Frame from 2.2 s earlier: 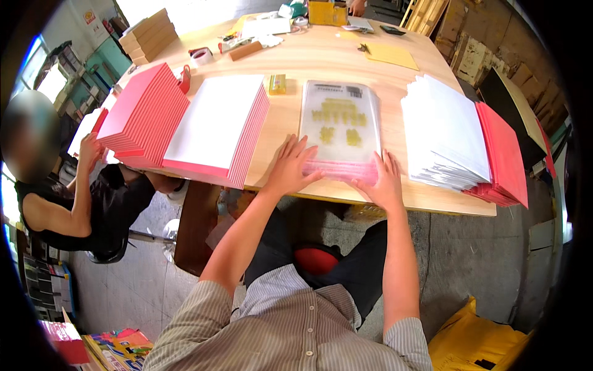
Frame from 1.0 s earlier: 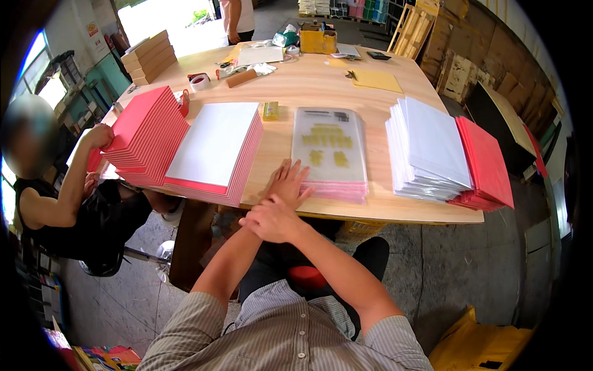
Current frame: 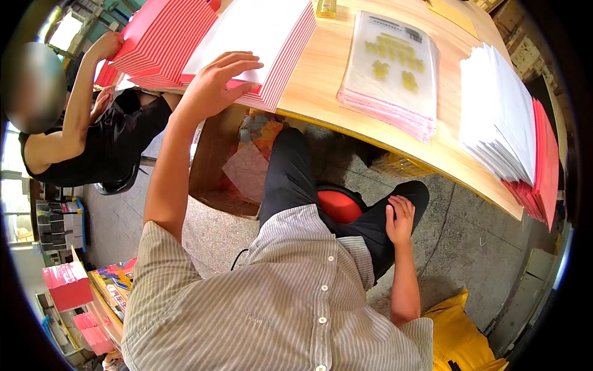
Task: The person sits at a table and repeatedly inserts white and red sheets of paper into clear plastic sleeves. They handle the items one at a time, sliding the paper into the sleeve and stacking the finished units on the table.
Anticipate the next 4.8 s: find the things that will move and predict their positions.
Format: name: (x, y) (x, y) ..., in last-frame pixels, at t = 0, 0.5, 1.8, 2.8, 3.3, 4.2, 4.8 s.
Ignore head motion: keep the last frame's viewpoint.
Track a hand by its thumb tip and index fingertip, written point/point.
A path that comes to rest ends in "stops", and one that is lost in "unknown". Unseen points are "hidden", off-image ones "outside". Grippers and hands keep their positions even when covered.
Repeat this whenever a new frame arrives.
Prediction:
bundle of white paper sheets: (253, 28) (252, 28) (252, 26) (242, 26) (237, 23) outside (400, 98)
left hand: (252, 84)/(259, 62) (242, 69)/(248, 62) (251, 66)/(250, 51) (226, 45)/(223, 62) (254, 71)/(251, 53) outside (331, 53)/(334, 51)
right hand: (389, 205)/(390, 199) (399, 202)/(398, 197) (394, 201)/(396, 198) (282, 51)/(276, 46) (285, 22)/(266, 33) (402, 104)/(409, 76) (440, 145)/(447, 129)

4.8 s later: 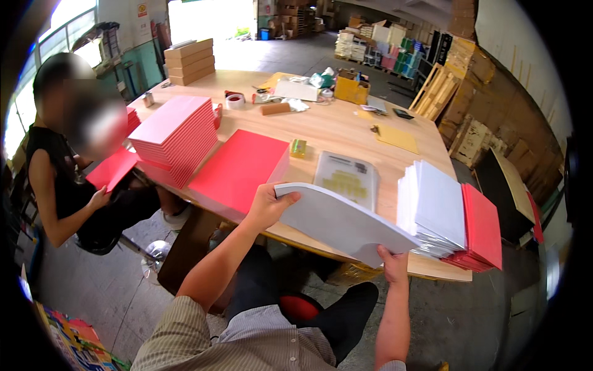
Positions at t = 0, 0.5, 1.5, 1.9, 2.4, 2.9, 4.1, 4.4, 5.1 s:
bundle of white paper sheets: (341, 221) (346, 226) (348, 289) (350, 279) (344, 281) (347, 277) (356, 292) (361, 298) (351, 296)
left hand: (299, 194)/(300, 192) (308, 211)/(309, 204) (292, 258)/(311, 261) (188, 292)/(331, 356) (242, 364)/outside (261, 370)/outside (313, 278)/(322, 269) (321, 253)/(327, 246) (330, 223)/(327, 215)
right hand: (375, 248)/(381, 236) (371, 252)/(377, 238) (370, 320)/(377, 306) (373, 314)/(379, 302) (367, 314)/(375, 303) (369, 310)/(376, 299) (377, 335)/(387, 325) (388, 333)/(391, 322) (380, 329)/(380, 319)

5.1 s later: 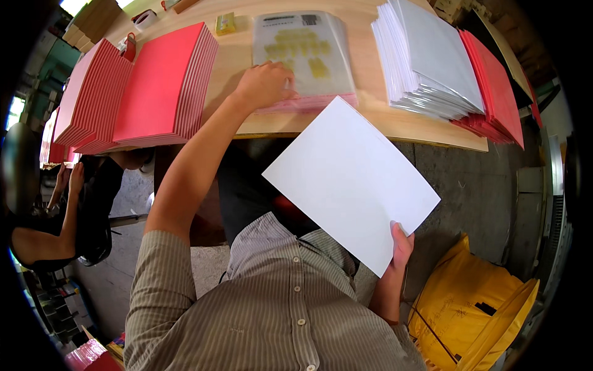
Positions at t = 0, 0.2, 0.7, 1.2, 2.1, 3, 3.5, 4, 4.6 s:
bundle of white paper sheets: (351, 183) (351, 184) (352, 184) (354, 176) (349, 172) (363, 167) (361, 166) (359, 170) (361, 172)
clear plastic sleeve: (301, 57) (301, 57) (299, 58) (301, 62) (302, 60) (301, 74) stops
left hand: (294, 94)/(288, 85) (297, 96)/(290, 85) (295, 99)/(292, 94) (300, 106)/(295, 99) (300, 94)/(297, 93) (290, 120)/(293, 117) (284, 126)/(288, 122) (281, 128)/(287, 121) (280, 132)/(288, 125)
right hand: (396, 225)/(393, 207) (397, 224)/(394, 207) (394, 223)/(393, 207) (395, 217)/(394, 195) (394, 207)/(392, 191) (394, 206)/(391, 196) (391, 206)/(388, 198) (387, 210)/(385, 202) (388, 213)/(384, 203)

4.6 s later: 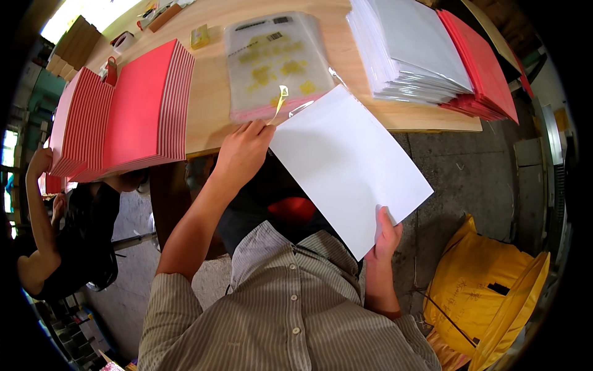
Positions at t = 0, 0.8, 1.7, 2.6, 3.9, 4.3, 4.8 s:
bundle of white paper sheets: (351, 169) (346, 166) (332, 154) (331, 147) (313, 124) (309, 113) (308, 87)
clear plastic sleeve: (283, 79) (282, 82) (289, 93) (298, 113) (297, 110) (305, 111) (309, 89)
left hand: (264, 139)/(271, 131) (295, 125)/(298, 122) (318, 139)/(322, 135) (337, 157)/(340, 152) (337, 155)/(336, 148) (343, 163)/(341, 153) (280, 183)/(248, 156)
right hand: (384, 207)/(380, 198) (376, 207)/(372, 197) (364, 195)/(360, 185) (357, 190)/(355, 178) (353, 170)/(350, 164) (345, 163)/(346, 157) (341, 149)/(338, 141)

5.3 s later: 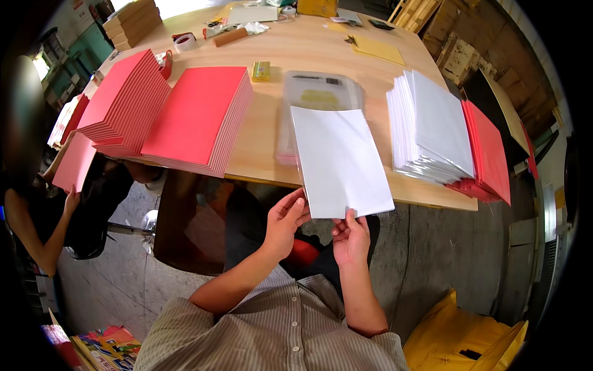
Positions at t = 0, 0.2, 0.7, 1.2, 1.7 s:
left hand: (299, 198)/(307, 190) (298, 201)/(307, 196) (302, 212)/(305, 199) (314, 215)/(317, 213) (324, 220)/(329, 214)

